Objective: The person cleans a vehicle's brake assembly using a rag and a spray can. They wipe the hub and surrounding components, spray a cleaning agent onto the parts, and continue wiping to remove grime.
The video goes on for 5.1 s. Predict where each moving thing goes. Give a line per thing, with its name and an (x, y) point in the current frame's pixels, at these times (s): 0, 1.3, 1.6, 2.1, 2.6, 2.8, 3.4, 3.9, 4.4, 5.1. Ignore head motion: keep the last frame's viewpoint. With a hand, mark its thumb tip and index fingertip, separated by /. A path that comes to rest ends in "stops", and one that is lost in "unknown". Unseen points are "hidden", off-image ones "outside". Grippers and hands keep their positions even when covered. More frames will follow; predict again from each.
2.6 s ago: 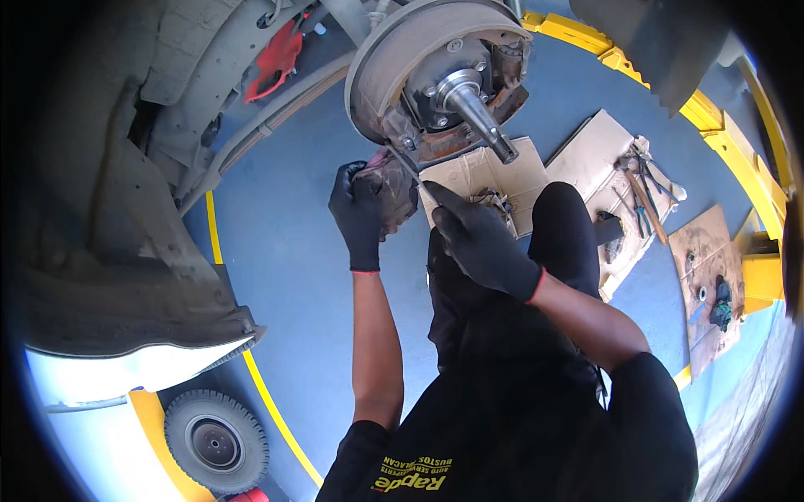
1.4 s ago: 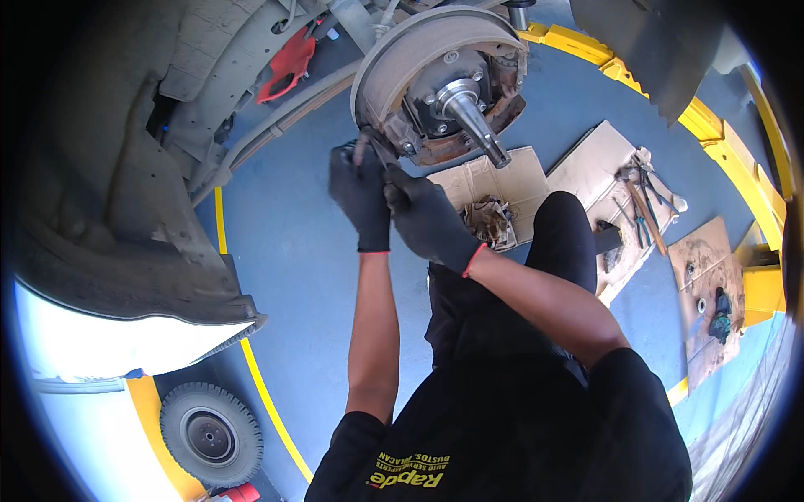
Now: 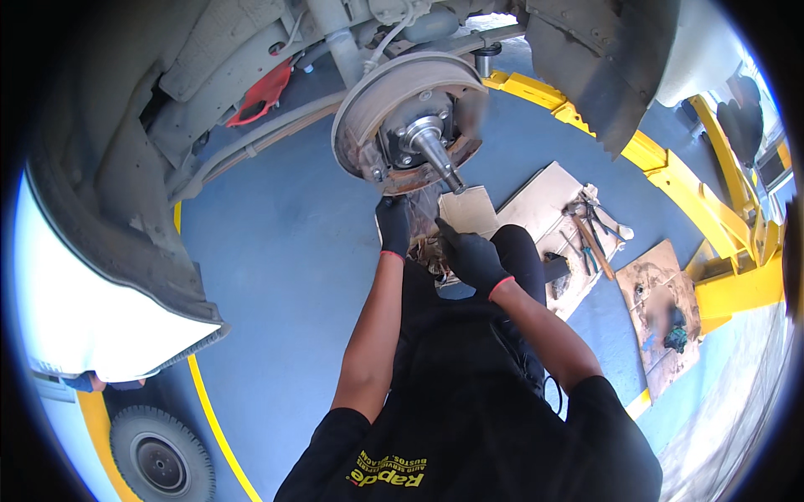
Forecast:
dirty brownish rag: (425, 208) (460, 234) (525, 208) (557, 253) stops
piece of sandpaper: (467, 211) (500, 229) hidden hidden hidden hidden hidden hidden hidden (564, 305)
left hand: (402, 191)/(403, 184) (452, 232)/(458, 219) (470, 245)/(473, 221) (423, 407)/(422, 397) (429, 401)/(433, 395) (437, 394)/(441, 391) (544, 389)/(541, 386) (392, 178)/(405, 186) (310, 140)/(337, 124) (352, 95)/(351, 85)
right hand: (446, 241)/(441, 218) (497, 230)/(506, 198) (527, 234)/(530, 218) (571, 247)/(576, 238) (500, 356)/(490, 347) (504, 357)/(498, 349) (589, 395)/(589, 398) (495, 291)/(485, 290) (532, 380)/(528, 377) (533, 432)/(529, 433)

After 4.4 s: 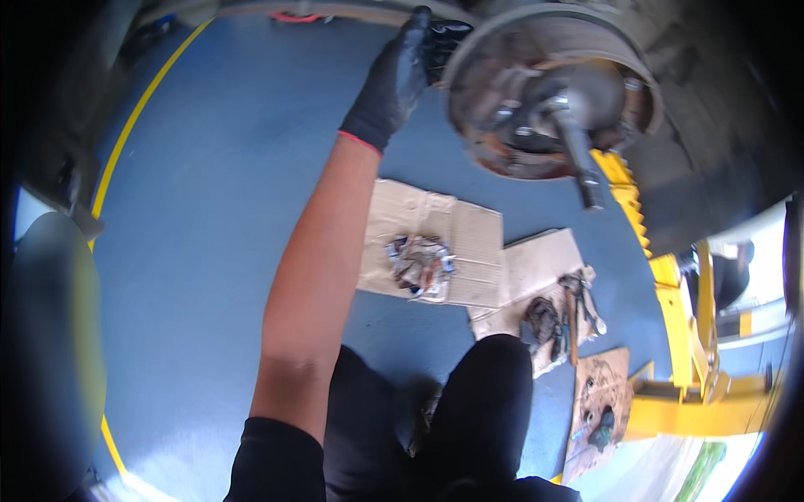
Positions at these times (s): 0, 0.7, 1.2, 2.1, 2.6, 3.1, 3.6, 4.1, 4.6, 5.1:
left hand: (421, 21)/(460, 35) (489, 24)/(481, 19) (486, 21)/(483, 15) (370, 115)/(372, 113) (426, 90)/(452, 100) (322, 186)/(313, 184) (318, 182)/(313, 182) (334, 171)/(324, 164) (329, 172)/(305, 133) (325, 183)/(317, 152)
right hand: (501, 453)/(494, 447) outside/(462, 501) outside (398, 328)/(385, 309) (417, 333)/(411, 316) (438, 296)/(436, 281) (456, 265)/(460, 268) (438, 291)/(436, 276) (438, 294)/(433, 281) (425, 296)/(421, 280)

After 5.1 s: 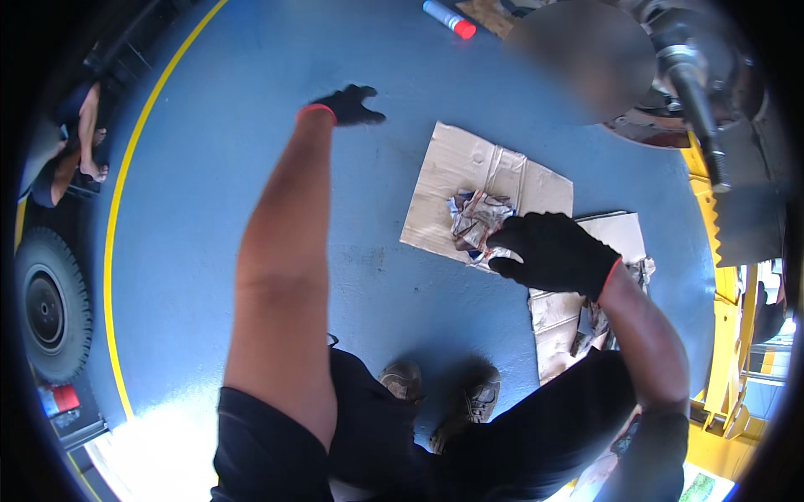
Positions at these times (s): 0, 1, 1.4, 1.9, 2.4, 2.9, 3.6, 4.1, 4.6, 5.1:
Würth spray can: (442, 14) hidden hidden hidden hidden (543, 151) (525, 299) (516, 204) (548, 240) (570, 246)
red spray can cap: (465, 29) (478, 41) (480, 44) (488, 87) (490, 126) (577, 132) (647, 291) (648, 157) (694, 214) (502, 79)
left hand: (380, 122)/(371, 89) (322, 140)/(311, 123) (319, 147)/(308, 128) unknown
right hand: (494, 264)/(490, 244) (456, 62)/(477, 60) (467, 38)/(480, 25) (477, 93)/(490, 78) (477, 125)/(493, 119) (572, 120)/(581, 124) (583, 292)/(614, 207) (573, 318)/(673, 158) (615, 333)/(706, 197) (619, 303)/(683, 203)

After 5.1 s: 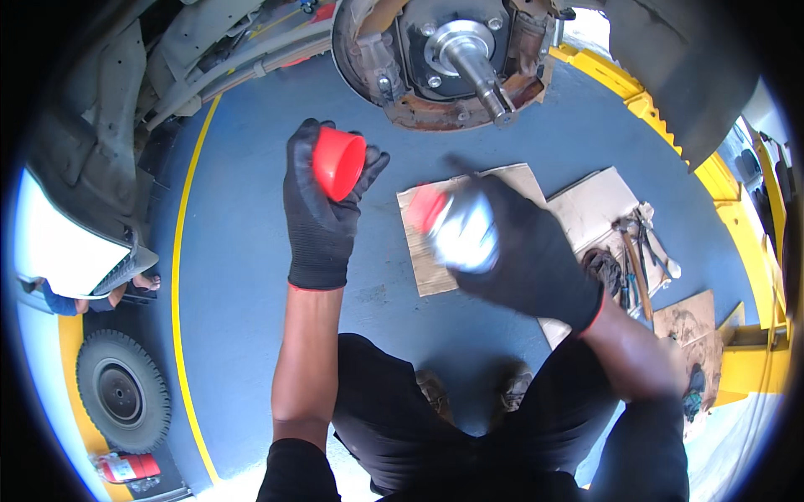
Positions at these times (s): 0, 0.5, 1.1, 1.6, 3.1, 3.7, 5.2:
Würth spray can: (464, 231) (507, 216) (537, 198) (571, 138) (501, 162) (502, 178) (593, 148)
red spray can cap: (338, 163) (439, 313) (466, 317) (451, 298) (423, 297) (425, 296) (431, 294)
left hand: (309, 127)/(333, 123) (471, 324)/(491, 297) (513, 312)/(523, 278) (497, 280)/(499, 255) (469, 285)/(454, 268) (468, 286)/(460, 263) (472, 286)/(467, 263)
right hand: (454, 257)/(450, 165) (481, 222)/(480, 125) (510, 173)/(545, 77) (541, 124)/(576, 52) (484, 164)/(479, 89) (501, 185)/(486, 121) (577, 142)/(596, 93)

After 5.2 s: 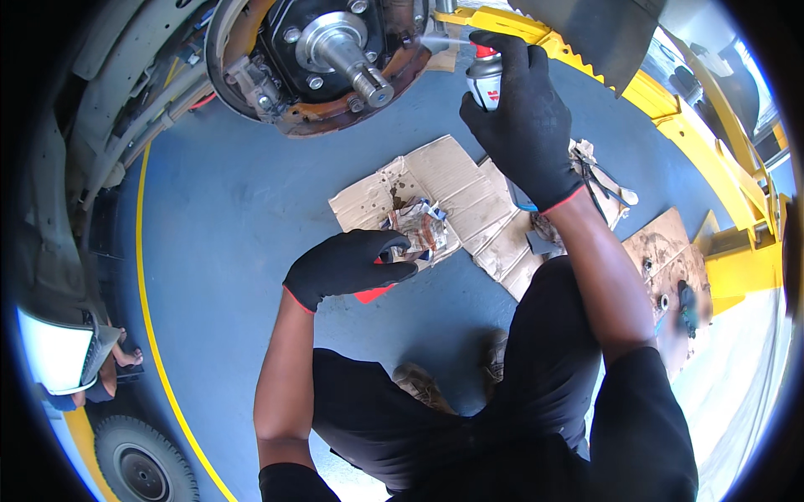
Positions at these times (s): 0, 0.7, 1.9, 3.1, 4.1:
Würth spray can: (494, 98) outside outside (253, 60) (317, 113)
red spray can cap: (374, 291) (390, 282) stops
left hand: (411, 272)/(402, 251) (432, 262)/(415, 246) (430, 266)/(415, 246) (420, 261)/(400, 251) (420, 267)/(406, 255)
right hand: (476, 97)/(482, 41) outside outside (241, 73)/(205, 0) (320, 133)/(268, 72)

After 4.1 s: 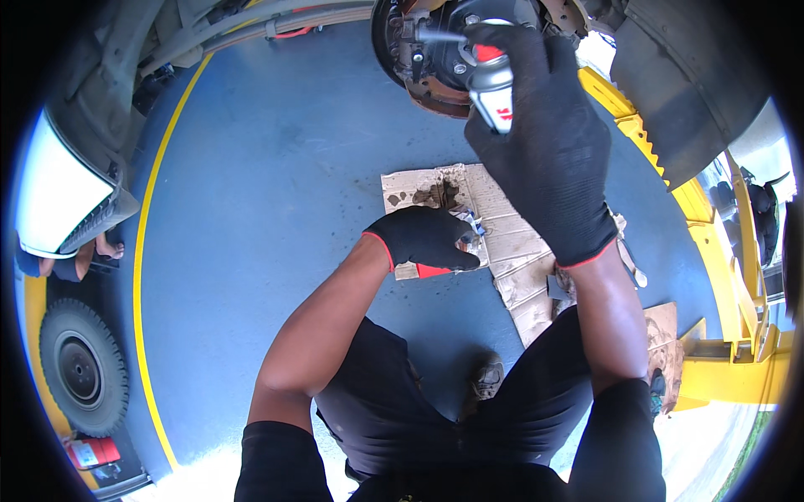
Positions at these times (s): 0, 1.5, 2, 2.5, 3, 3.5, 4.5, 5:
Würth spray can: (498, 100) (616, 117) (620, 109) (605, 123) (489, 147) (525, 134) (604, 91) (614, 121)
right hand: (483, 116)/(483, 44) (606, 89)/(633, 48) (610, 82)/(633, 41) (574, 92)/(598, 34) (484, 152)/(491, 86) (512, 140)/(529, 80) (563, 82)/(610, 36) (592, 101)/(625, 57)

